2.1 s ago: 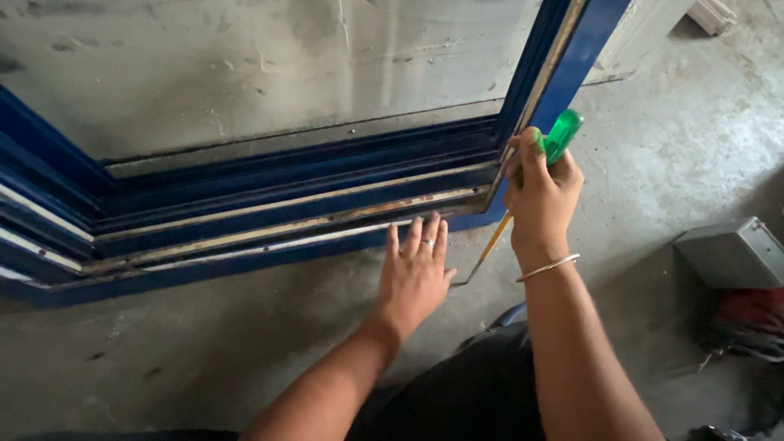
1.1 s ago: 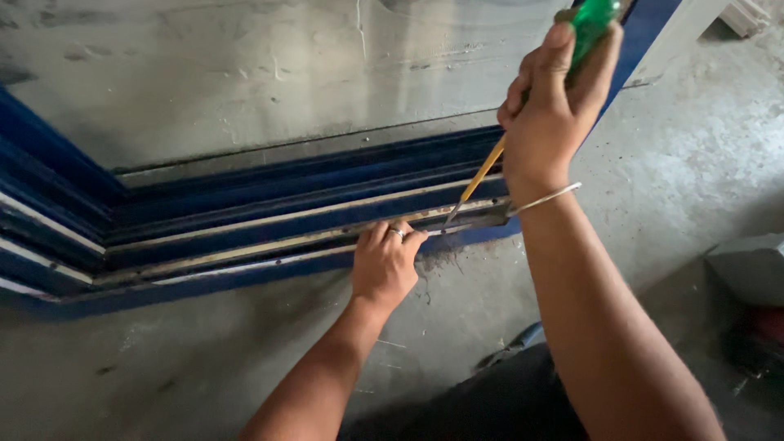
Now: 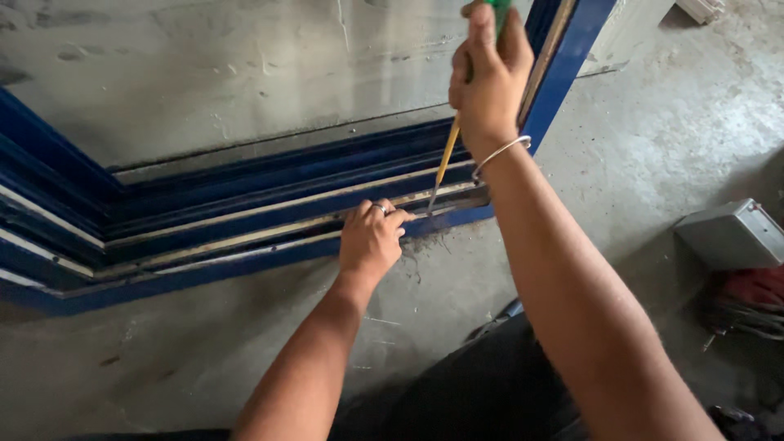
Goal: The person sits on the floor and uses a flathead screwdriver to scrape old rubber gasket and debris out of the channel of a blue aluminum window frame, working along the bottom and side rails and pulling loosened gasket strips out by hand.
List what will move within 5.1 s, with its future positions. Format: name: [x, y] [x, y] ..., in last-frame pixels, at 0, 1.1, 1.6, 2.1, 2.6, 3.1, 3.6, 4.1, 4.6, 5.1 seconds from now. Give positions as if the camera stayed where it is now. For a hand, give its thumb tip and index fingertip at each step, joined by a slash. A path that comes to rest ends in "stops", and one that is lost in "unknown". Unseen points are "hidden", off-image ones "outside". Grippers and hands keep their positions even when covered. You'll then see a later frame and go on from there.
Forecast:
green-handled screwdriver with yellow shaft: [466, 100] [468, 94] [477, 94] [469, 96] [436, 82] [443, 84] [465, 78] [451, 77] [450, 82] [448, 85]
right hand: [485, 17]/[466, 22] [491, 8]/[484, 5] [498, 5]/[497, 16] [493, 11]/[490, 16] outside/[426, 6] outside/[449, 8] outside outside outside/[454, 19] outside/[449, 4]

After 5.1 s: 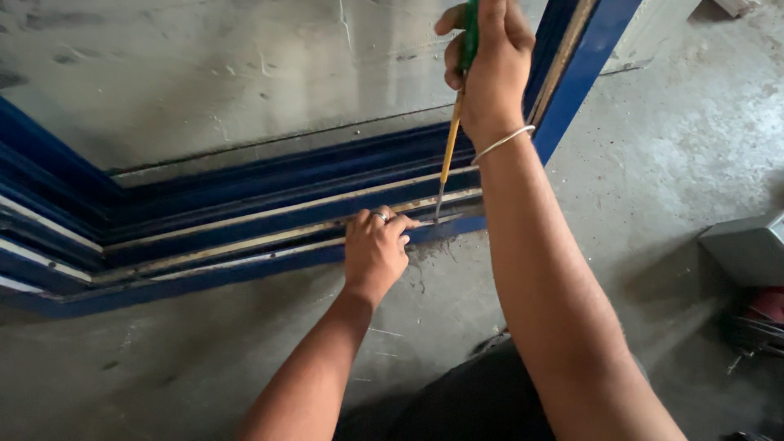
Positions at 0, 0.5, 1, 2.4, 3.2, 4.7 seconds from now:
green-handled screwdriver with yellow shaft: [461, 96] [468, 97] [460, 96] [456, 101] [449, 93] [549, 118]
left hand: [402, 236]/[411, 226] [410, 238]/[417, 218] [434, 236]/[427, 214] [438, 233]/[428, 215] [443, 230]/[428, 213] [444, 212]/[425, 210]
right hand: outside/[462, 8] outside/[475, 19] [504, 1]/[445, 12] [460, 17]/[464, 28] [472, 27]/[431, 48] [593, 84]/[545, 83]

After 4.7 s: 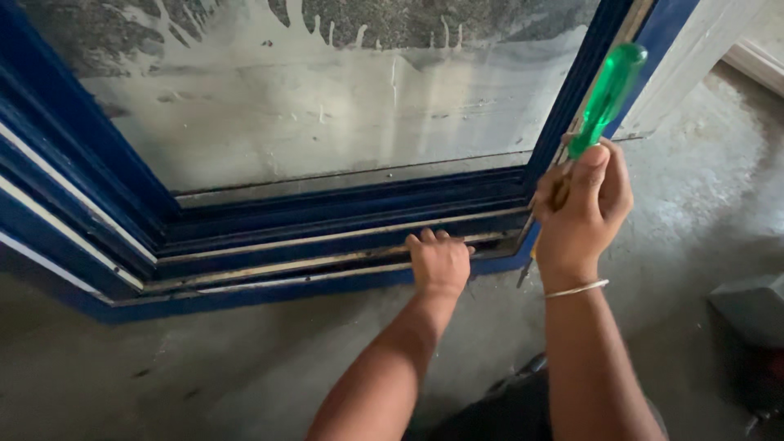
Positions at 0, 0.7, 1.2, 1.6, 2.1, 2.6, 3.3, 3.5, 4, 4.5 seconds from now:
green-handled screwdriver with yellow shaft: [571, 169] [581, 173] [581, 177] [577, 178] [378, 191] [239, 190] [251, 181] [211, 180] [204, 181] [182, 181]
left hand: [469, 248]/[451, 246] [465, 244]/[448, 257] [468, 261]/[459, 253] [452, 251]/[437, 250] [280, 297]/[276, 267] [282, 289]/[272, 280] stops
right hand: [605, 146]/[567, 144] [615, 147]/[578, 150] [617, 147]/[575, 145] [613, 151]/[572, 151] [409, 123]/[385, 125] [246, 118]/[247, 146] [248, 98]/[250, 127] [170, 120]/[183, 125] [179, 124]/[171, 106] [134, 73]/[189, 139]

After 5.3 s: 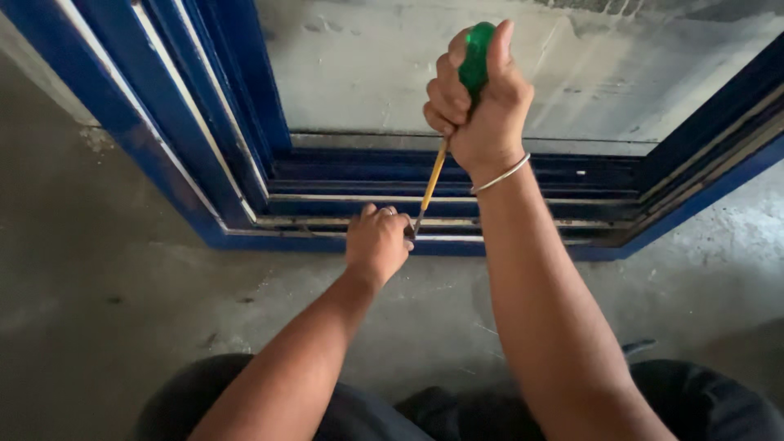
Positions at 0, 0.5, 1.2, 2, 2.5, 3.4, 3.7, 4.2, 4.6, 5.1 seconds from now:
green-handled screwdriver with yellow shaft: [448, 132] [439, 132] [443, 129] [432, 128] [448, 128] [445, 116] [448, 115] [453, 118] [462, 129] [472, 129]
left hand: [409, 246]/[406, 234] [410, 246]/[407, 230] [411, 246]/[409, 231] [414, 245]/[412, 230] [415, 246]/[414, 231] [416, 244]/[412, 232] [415, 244]/[413, 230] [430, 245]/[409, 230] [427, 238]/[411, 231] [424, 242]/[410, 230]
right hand: [511, 28]/[458, 70] [499, 30]/[448, 66] [471, 61]/[457, 67] [452, 88]/[412, 92] [483, 90]/[433, 104] [463, 91]/[443, 96] [466, 95]/[446, 90] [468, 86]/[456, 79] [473, 95]/[452, 97] [507, 96]/[462, 98]

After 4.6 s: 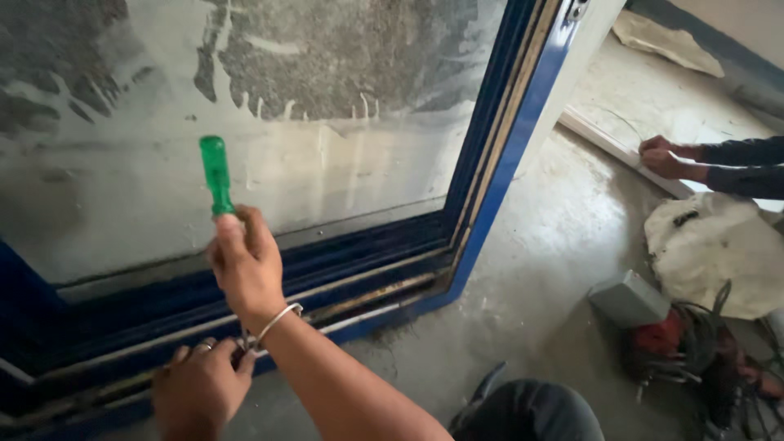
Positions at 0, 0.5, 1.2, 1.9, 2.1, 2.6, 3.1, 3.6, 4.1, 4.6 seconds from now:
green-handled screwdriver with yellow shaft: [230, 245] [233, 246] [450, 306] [409, 310] [405, 313] [409, 320] [406, 320] [292, 341] outside outside
left hand: [248, 356]/[231, 354] [246, 363]/[229, 354] [260, 346]/[244, 354] [260, 353]/[240, 357] [264, 351]/[241, 359] [261, 358]/[240, 361] [210, 395]/[196, 389] outside/[53, 422] outside/[16, 432] outside/[3, 439]
right hand: [225, 214]/[214, 217] [253, 209]/[215, 218] [477, 273]/[445, 275] [424, 278]/[397, 286] [420, 281]/[395, 291] [420, 282]/[393, 292] [418, 282]/[397, 285] [289, 320]/[275, 289] outside outside

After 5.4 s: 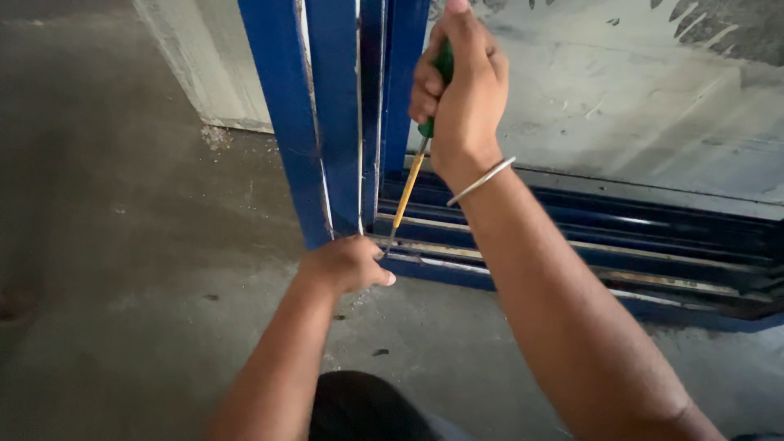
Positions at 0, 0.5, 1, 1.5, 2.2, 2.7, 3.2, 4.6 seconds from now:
green-handled screwdriver with yellow shaft: [425, 137] [437, 149] [412, 156] [411, 151] [417, 162] [395, 156] [391, 160] [397, 141]
left hand: [390, 283]/[373, 261] [387, 287]/[377, 248] [391, 292]/[374, 251] [391, 292]/[378, 250] [377, 289]/[360, 251] [376, 288]/[354, 251] [379, 289]/[364, 249] [392, 289]/[376, 252]
right hand: [453, 15]/[443, 64] [482, 14]/[447, 68] outside/[423, 83] [452, 2]/[412, 88] [443, 64]/[417, 82] [413, 64]/[384, 84] [421, 60]/[373, 91] [404, 75]/[379, 93]

